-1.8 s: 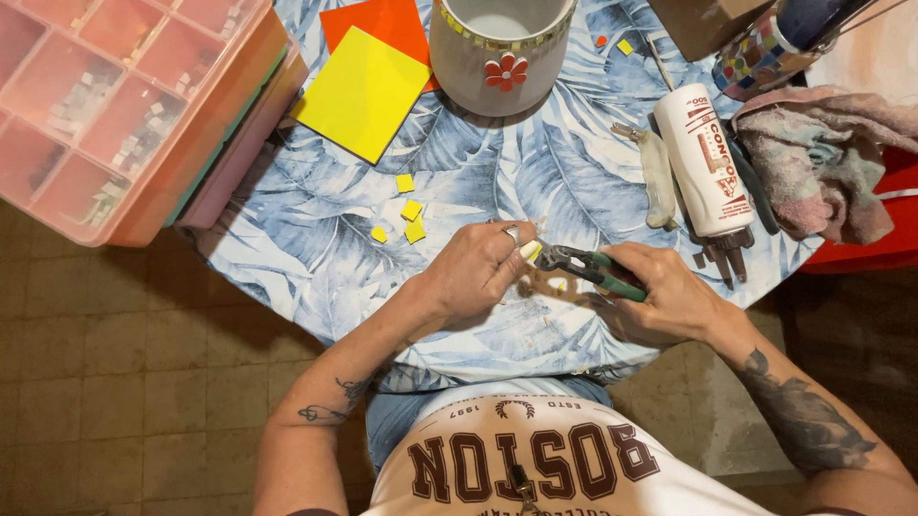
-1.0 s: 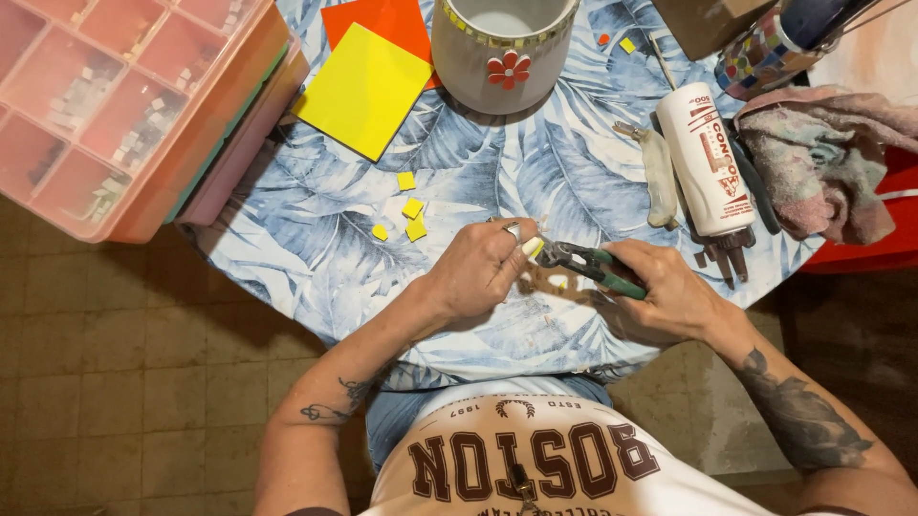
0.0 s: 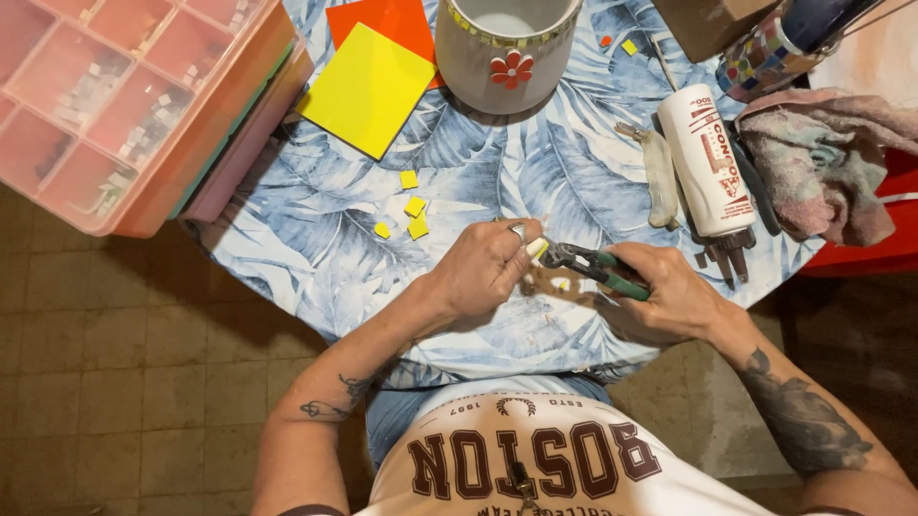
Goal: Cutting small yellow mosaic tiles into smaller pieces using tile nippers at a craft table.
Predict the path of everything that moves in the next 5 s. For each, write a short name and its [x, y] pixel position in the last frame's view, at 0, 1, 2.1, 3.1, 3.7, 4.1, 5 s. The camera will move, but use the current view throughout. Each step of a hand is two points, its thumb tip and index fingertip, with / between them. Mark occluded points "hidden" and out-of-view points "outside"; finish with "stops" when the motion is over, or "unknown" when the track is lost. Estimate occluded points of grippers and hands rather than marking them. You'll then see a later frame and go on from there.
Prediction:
green-handled tile nippers: [592, 265] [591, 264] [591, 265] [615, 239] [635, 247] [626, 257] [599, 241]
left hand: [529, 241]/[539, 255] [524, 240]/[543, 250] [524, 246]/[540, 249] [537, 247]/[541, 277] [544, 238]/[535, 275] [550, 235]/[543, 275] [519, 245]/[518, 274]
right hand: [608, 293]/[601, 265] [611, 291]/[599, 259] [610, 294]/[599, 262] [567, 282]/[572, 247] [558, 266]/[584, 242] [545, 272]/[584, 243] [577, 282]/[583, 257]

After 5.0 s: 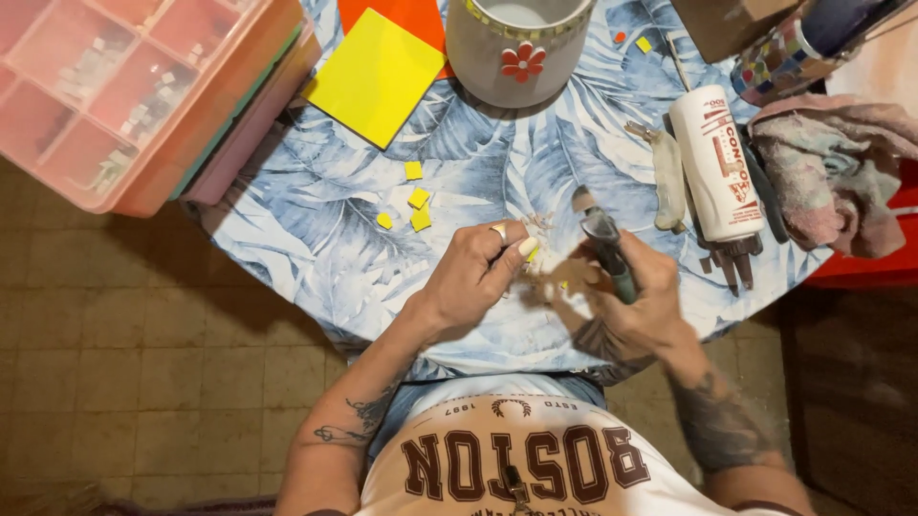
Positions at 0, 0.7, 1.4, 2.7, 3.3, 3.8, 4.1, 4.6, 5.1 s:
green-handled tile nippers: [604, 241] [583, 260] [584, 260] [587, 263] [590, 267] [595, 264] [613, 243] [641, 235] [633, 228]
small yellow mosaic tile: [532, 254] [525, 231] [528, 235] [532, 244] [532, 252] [541, 246] [540, 234] [539, 214] [553, 225]
left hand: [523, 241]/[520, 270] [514, 213]/[512, 247] [519, 218]/[519, 246] [522, 227]/[527, 254] [526, 235]/[527, 262] [532, 235]/[535, 254] [535, 222]/[534, 246] [524, 208]/[551, 201] [537, 245]/[558, 203]
right hand: [580, 281]/[587, 256] [597, 292]/[592, 253] [603, 290]/[597, 263] [606, 290]/[599, 270] [606, 285]/[600, 259] [613, 282]/[614, 266] [597, 275]/[596, 275] [614, 259]/[598, 271] [566, 249]/[586, 235]

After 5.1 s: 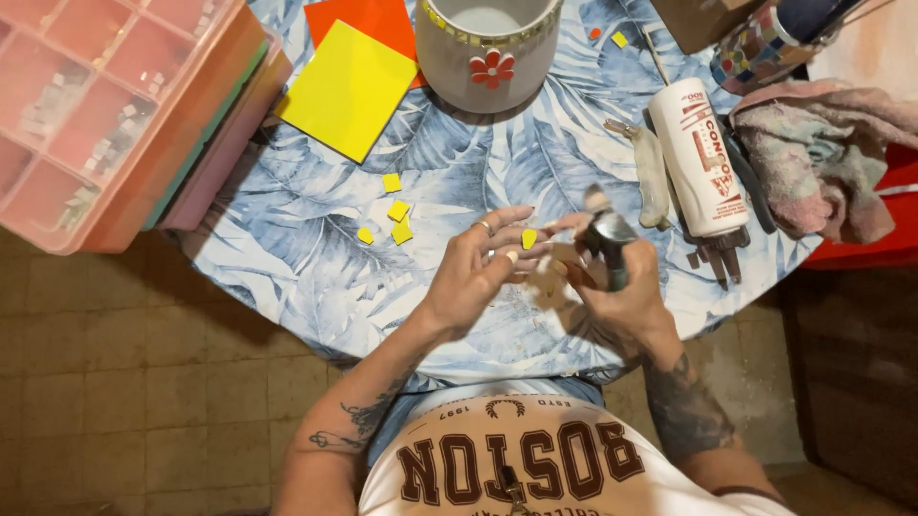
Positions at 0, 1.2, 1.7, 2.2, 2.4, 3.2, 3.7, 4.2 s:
green-handled tile nippers: [608, 238] [582, 254] [572, 268] [573, 269] [575, 271] stops
small yellow mosaic tile: [528, 238] [510, 243] [512, 249] [513, 253] [517, 255] [520, 259] [520, 262] [522, 267]
left hand: [512, 260]/[532, 215] [499, 232]/[511, 265] [501, 235]/[500, 266] [502, 238]/[504, 268] [506, 241]/[505, 274] [511, 247]/[516, 264] [508, 248]/[523, 267] [511, 249]/[512, 274]
right hand: [542, 262]/[561, 247] [599, 286]/[595, 251] [590, 295]/[582, 257] [590, 295]/[585, 271] [591, 293]/[587, 279] [599, 296]/[587, 270] stops

